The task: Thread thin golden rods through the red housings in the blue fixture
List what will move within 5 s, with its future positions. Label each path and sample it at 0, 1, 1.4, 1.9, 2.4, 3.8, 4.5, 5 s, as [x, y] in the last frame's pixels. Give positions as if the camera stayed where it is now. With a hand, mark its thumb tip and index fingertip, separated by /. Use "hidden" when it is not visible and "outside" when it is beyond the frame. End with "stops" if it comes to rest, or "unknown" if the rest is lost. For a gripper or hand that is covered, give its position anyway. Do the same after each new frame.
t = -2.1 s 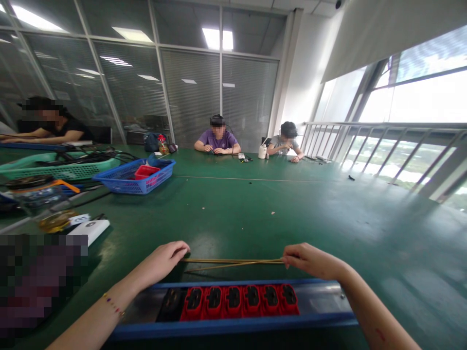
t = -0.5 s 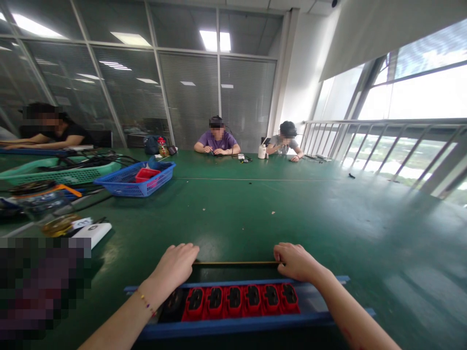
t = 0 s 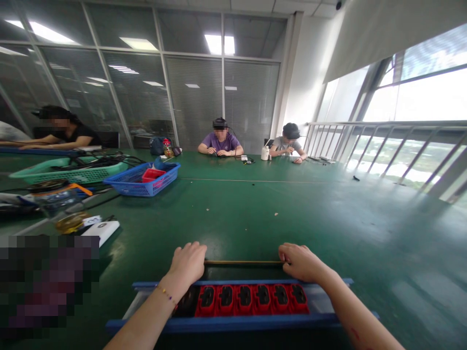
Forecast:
thin golden rod: [241, 262] [242, 277] [242, 287] [240, 288] [237, 285] [241, 257] stops
thin golden rod: [241, 262] [242, 280] [242, 289] [240, 291] [237, 290] [236, 293] [252, 263] [240, 261]
thin golden rod: [241, 263] [242, 282] [242, 292] [240, 293] stops
left hand: [194, 260]/[202, 261] [189, 277]/[187, 280] [185, 290]/[188, 286] [184, 288]/[179, 289] [180, 282]/[172, 291] [196, 256]/[199, 261] [195, 255]/[199, 260] [200, 250]/[200, 255]
right hand: [289, 263]/[284, 262] [303, 289]/[292, 274] [305, 308]/[290, 279] [303, 311]/[289, 280] [300, 297]/[296, 286] [317, 289]/[308, 298] [316, 260]/[321, 275] [293, 261]/[292, 264]

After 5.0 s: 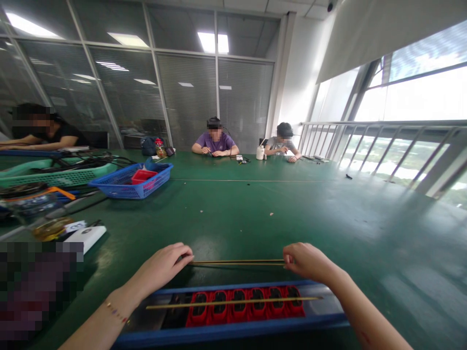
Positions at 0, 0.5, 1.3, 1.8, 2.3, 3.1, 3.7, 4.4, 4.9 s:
thin golden rod: [235, 261] [229, 261] [238, 261] [238, 260] [238, 262] [239, 276] [233, 290] [233, 293] [234, 287]
thin golden rod: [235, 264] [230, 263] [238, 263] [237, 262] [237, 263] [240, 279] [234, 294] [234, 296] [228, 297]
thin golden rod: [234, 302] [236, 302] [240, 257] [237, 265] [237, 264] [240, 282] [234, 297] [234, 298] [228, 301]
left hand: [193, 255]/[193, 260] [190, 307]/[185, 310] [195, 261]/[194, 266] [197, 267]/[195, 271] [190, 262]/[198, 265] [186, 282]/[187, 282] [177, 298]/[181, 295] [174, 302]/[175, 297] [179, 285]/[170, 291]
right hand: [289, 263]/[288, 265] [284, 258]/[281, 258] [287, 249]/[280, 249] [279, 266]/[277, 258] [286, 262]/[279, 262] [299, 273]/[303, 283] [296, 295]/[294, 286] [299, 300]/[296, 287] [299, 298]/[298, 289]

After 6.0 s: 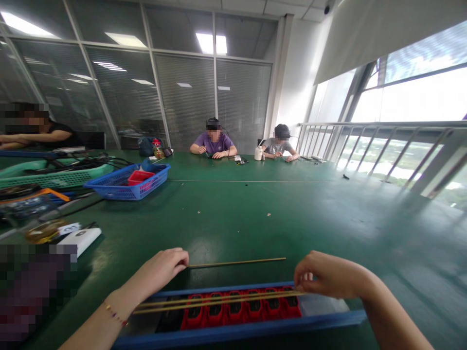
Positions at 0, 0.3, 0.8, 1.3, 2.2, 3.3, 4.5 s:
thin golden rod: [233, 262] [234, 263] [234, 263] [232, 263] [227, 265] [236, 264] [233, 287]
thin golden rod: [223, 298] [225, 299] [225, 293] [242, 265] [229, 266] [235, 266] [234, 290]
thin golden rod: [223, 303] [223, 303] [223, 303] [223, 303] [227, 301] [235, 271] [235, 292]
left hand: [185, 264]/[185, 270] [185, 265]/[186, 270] [185, 265]/[187, 269] [186, 264]/[187, 269] [178, 313]/[172, 319] [193, 270]/[197, 268] [172, 293]/[178, 287]
right hand: [304, 287]/[297, 292] [298, 291]/[293, 291] [293, 286]/[287, 282] [301, 260]/[304, 272] [277, 262]/[274, 259] [280, 272]/[277, 264] [303, 293]/[301, 288]

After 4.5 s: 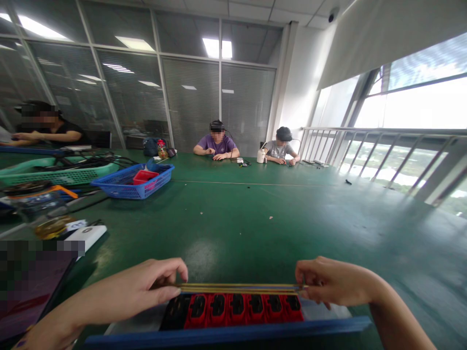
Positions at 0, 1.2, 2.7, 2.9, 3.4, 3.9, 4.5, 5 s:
thin golden rod: [238, 286] [233, 295] [236, 253] [236, 259] [237, 266] [236, 266] [236, 266] [229, 264]
thin golden rod: [238, 290] [233, 299] [228, 302] [228, 302] [236, 293] [256, 267] [236, 268] [230, 265]
thin golden rod: [238, 293] [233, 303] [227, 305] stops
left hand: [179, 290]/[184, 285] [174, 304]/[175, 301] [181, 251]/[184, 246] [190, 253]/[191, 256] [189, 264]/[190, 269] [188, 264]/[189, 269] [193, 263]/[190, 269] [196, 284]/[190, 287]
right hand: [306, 295]/[303, 291] [307, 306]/[296, 291] [312, 283]/[307, 272] [314, 293]/[307, 290] [305, 279]/[303, 285] [328, 263]/[316, 266] [286, 267]/[286, 270] [280, 264]/[276, 262]

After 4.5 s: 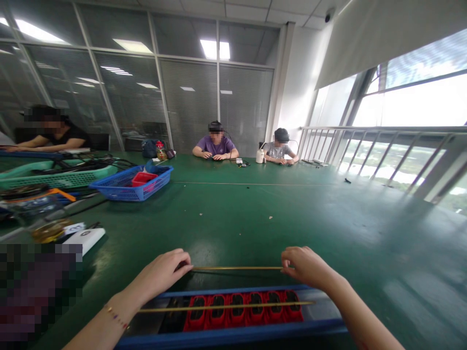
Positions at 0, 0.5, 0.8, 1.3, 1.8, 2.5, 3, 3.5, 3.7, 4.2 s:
thin golden rod: [235, 267] [227, 265] [227, 265] [236, 265] [239, 264] [236, 263] [239, 286] [232, 302] [233, 296] [233, 297]
thin golden rod: [235, 269] [229, 267] [227, 267] [235, 267] [238, 266] [236, 264] [239, 289] [233, 305] [234, 300] [233, 301]
thin golden rod: [225, 306] [225, 306] [228, 307] [237, 266] [238, 268] [235, 265] [239, 292] [233, 308] stops
left hand: [192, 265]/[189, 270] [194, 286]/[189, 289] [194, 311]/[188, 317] [185, 266]/[183, 273] [203, 267]/[201, 272] [183, 267]/[188, 268] [178, 293]/[177, 297] [169, 305]/[174, 300] [171, 302]/[175, 299] [172, 295]/[168, 304]
right hand: [285, 267]/[286, 270] [280, 264]/[276, 262] [280, 263]/[275, 262] [284, 251]/[276, 252] [280, 270]/[278, 264] [291, 263]/[287, 265] [309, 296]/[308, 294] [306, 308]/[303, 299] [305, 307]/[303, 298] [304, 301]/[300, 292]

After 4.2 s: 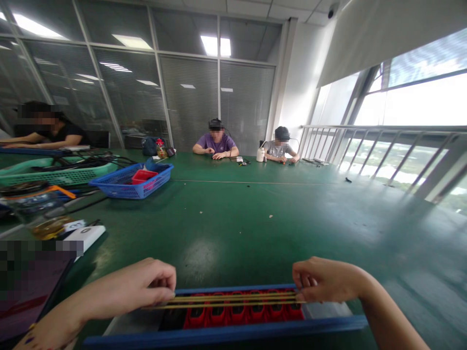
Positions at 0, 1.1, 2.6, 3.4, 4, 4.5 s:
thin golden rod: [233, 296] [234, 264] [235, 265] [233, 261] [233, 261] [238, 262]
thin golden rod: [233, 299] [231, 299] [263, 265] [233, 267] [234, 263] [237, 264]
thin golden rod: [232, 304] [230, 305] [230, 305] [232, 304] [243, 276] [237, 265]
left hand: [172, 293]/[168, 302] [189, 261]/[190, 265] [189, 265]/[187, 269] [188, 295]/[185, 293] [193, 281]/[190, 289] [201, 265]/[198, 270]
right hand: [305, 300]/[301, 291] [289, 264]/[283, 267] [328, 259]/[326, 268] [284, 263]/[282, 266] [281, 263]/[277, 263] [278, 266]/[278, 262]

